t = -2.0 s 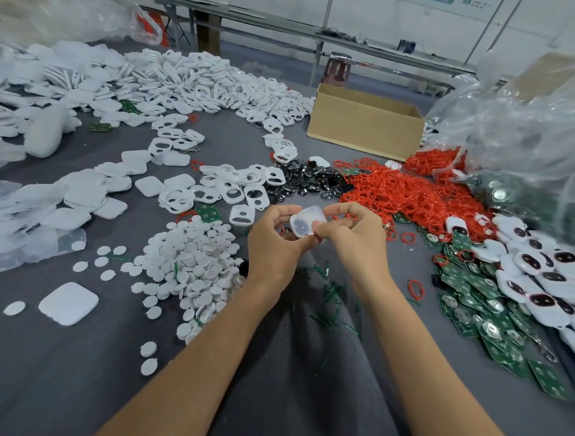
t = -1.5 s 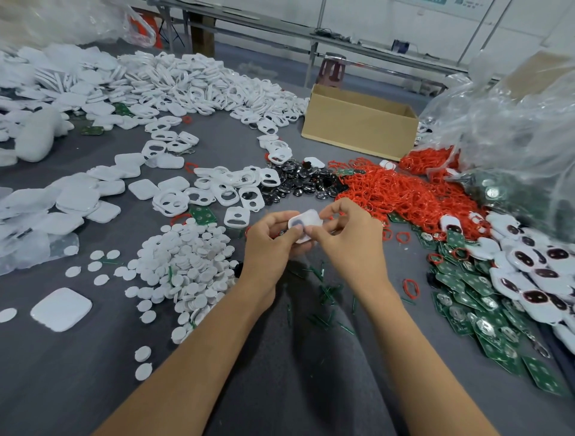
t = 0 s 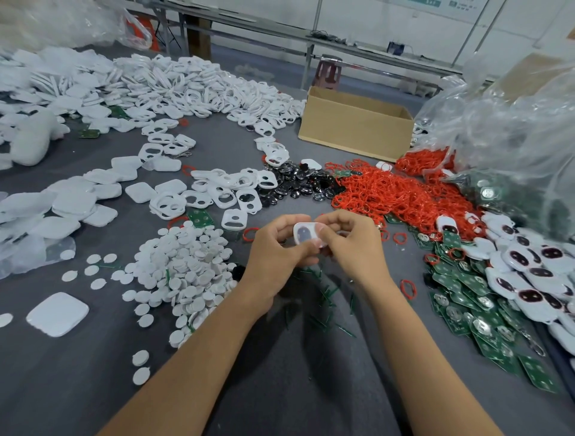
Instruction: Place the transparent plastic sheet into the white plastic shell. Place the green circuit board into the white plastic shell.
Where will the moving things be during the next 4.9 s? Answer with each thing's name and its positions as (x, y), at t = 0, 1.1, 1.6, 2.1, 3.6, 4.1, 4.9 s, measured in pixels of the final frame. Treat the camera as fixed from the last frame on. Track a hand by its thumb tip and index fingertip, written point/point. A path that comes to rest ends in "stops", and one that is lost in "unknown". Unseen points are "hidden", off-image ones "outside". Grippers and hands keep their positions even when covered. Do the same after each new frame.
green circuit board: (200, 218) (200, 218) (191, 216) (297, 201) (311, 231) (307, 233) (303, 231)
right hand: (320, 226)/(314, 226) (231, 206)/(222, 212) (198, 221)/(206, 212) (304, 204)/(302, 196) (319, 230)/(310, 217) (311, 234)/(301, 217) (309, 233)/(309, 218)

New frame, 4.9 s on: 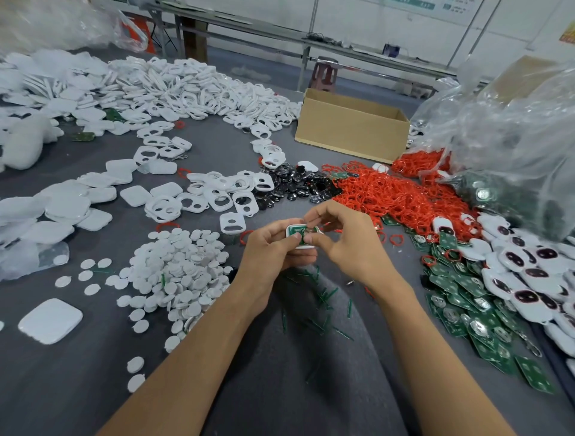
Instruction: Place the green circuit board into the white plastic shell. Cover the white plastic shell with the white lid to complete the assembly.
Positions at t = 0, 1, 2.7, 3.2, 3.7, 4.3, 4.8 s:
red plastic ring: (167, 226) (167, 226) (167, 226) (156, 227) (153, 228) (150, 228) (147, 228)
left hand: (300, 238)/(309, 225) (295, 237)/(302, 225) (310, 250)/(307, 224) stops
right hand: (305, 236)/(306, 220) (303, 238)/(304, 226) (176, 219)/(171, 216) (171, 217)/(153, 227) (175, 228)/(157, 233) (172, 230)/(152, 236) (177, 233)/(163, 234)

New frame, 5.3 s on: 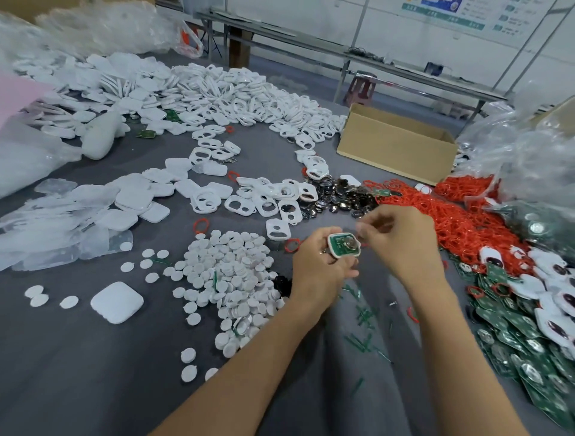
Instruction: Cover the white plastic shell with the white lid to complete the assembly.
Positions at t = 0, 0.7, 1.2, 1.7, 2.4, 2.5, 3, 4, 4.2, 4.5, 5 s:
white plastic shell: (344, 245) (334, 241) (335, 241) (332, 240) (332, 241) (331, 240) (331, 239) (339, 241) stops
green circuit board: (344, 245) (335, 241) (359, 236) (374, 268) (369, 271) hidden hidden (341, 240) stops
left hand: (353, 259)/(347, 234) (348, 253)/(338, 230) (352, 255)/(336, 230) (346, 252)/(332, 230) (348, 252)/(332, 230) (347, 252)/(331, 230) (346, 253)/(331, 230) (354, 258)/(342, 233) stops
right hand: (361, 228)/(360, 230) (341, 237)/(347, 235) (365, 232)/(371, 218) (373, 263)/(375, 259) (379, 264)/(383, 263) (375, 264)/(382, 259) (371, 258)/(376, 246) (344, 239)/(345, 230) (339, 236)/(343, 227) (342, 237)/(347, 228) (351, 243)/(348, 233)

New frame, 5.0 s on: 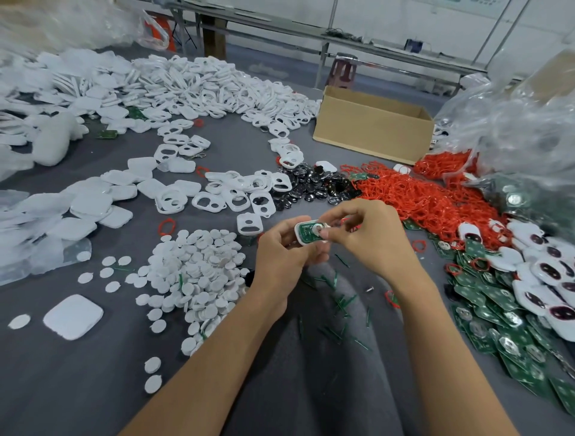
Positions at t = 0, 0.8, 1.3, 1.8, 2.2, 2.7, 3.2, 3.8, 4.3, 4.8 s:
white plastic shell: (311, 232) (319, 234) (316, 234) (316, 235) (315, 235) (317, 237) (317, 237) (319, 233) (320, 225) (325, 227)
white plastic lid: (115, 217) (115, 217) (117, 214) (276, 206) (336, 218) (331, 229) (333, 227) (319, 229) (320, 222) (325, 225)
left hand: (326, 246)/(313, 221) (325, 250)/(316, 226) (321, 252)/(312, 227) (310, 240)/(312, 224) (326, 253)/(317, 226) (328, 255)/(322, 228) (331, 255)/(323, 225) (324, 239)/(321, 219) (321, 225)/(324, 207) (316, 221)/(328, 209)
right hand: (321, 232)/(317, 222) (153, 222)/(139, 226) (126, 216)/(134, 195) (271, 212)/(265, 178) (337, 222)/(337, 216) (329, 230)/(327, 227) (340, 217)/(341, 221) (331, 218)/(334, 226) (333, 213)/(335, 215) (332, 224)/(332, 201)

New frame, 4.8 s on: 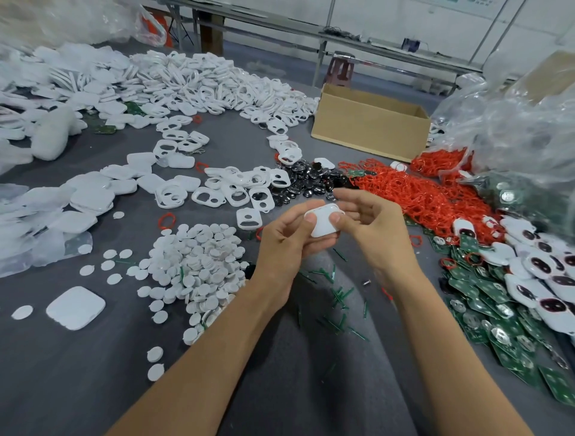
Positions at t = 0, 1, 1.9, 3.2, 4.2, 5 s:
white plastic shell: (323, 221) (320, 226) (325, 223) (335, 240) (330, 238) (328, 240)
white plastic lid: (323, 219) (320, 225) (324, 221) (334, 240) (331, 239) (330, 241)
left hand: (315, 215)/(326, 203) (317, 225)/(324, 218) (331, 227)/(328, 205) (342, 235)/(347, 231) (331, 224)/(339, 228) (324, 226)/(341, 232)
right hand: (330, 218)/(330, 196) (328, 220)/(321, 216) (329, 219)/(327, 217) (344, 230)/(325, 212) (339, 245)/(321, 219) (335, 238)/(319, 219)

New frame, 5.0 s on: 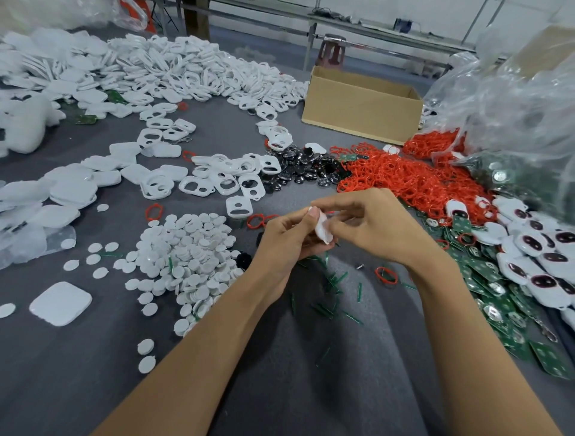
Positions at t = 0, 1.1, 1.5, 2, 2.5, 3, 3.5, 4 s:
white plastic shell: (321, 226) (320, 205) (327, 211) (339, 228) (332, 221) (327, 216) (329, 219) (334, 223)
white plastic lid: (322, 226) (321, 204) (328, 209) (340, 227) (333, 220) (327, 216) (330, 218) (335, 222)
left hand: (316, 211)/(333, 217) (332, 218)/(326, 189) (335, 227)/(331, 193) (348, 240)/(349, 216) (339, 232)/(337, 204) (335, 226)/(333, 203) (338, 230)/(336, 206) (342, 233)/(343, 209)
right hand: (328, 223)/(310, 204) (325, 214)/(319, 188) (331, 227)/(333, 196) (337, 254)/(345, 228) (332, 238)/(339, 206) (319, 240)/(332, 196) (325, 247)/(336, 205) (332, 252)/(339, 210)

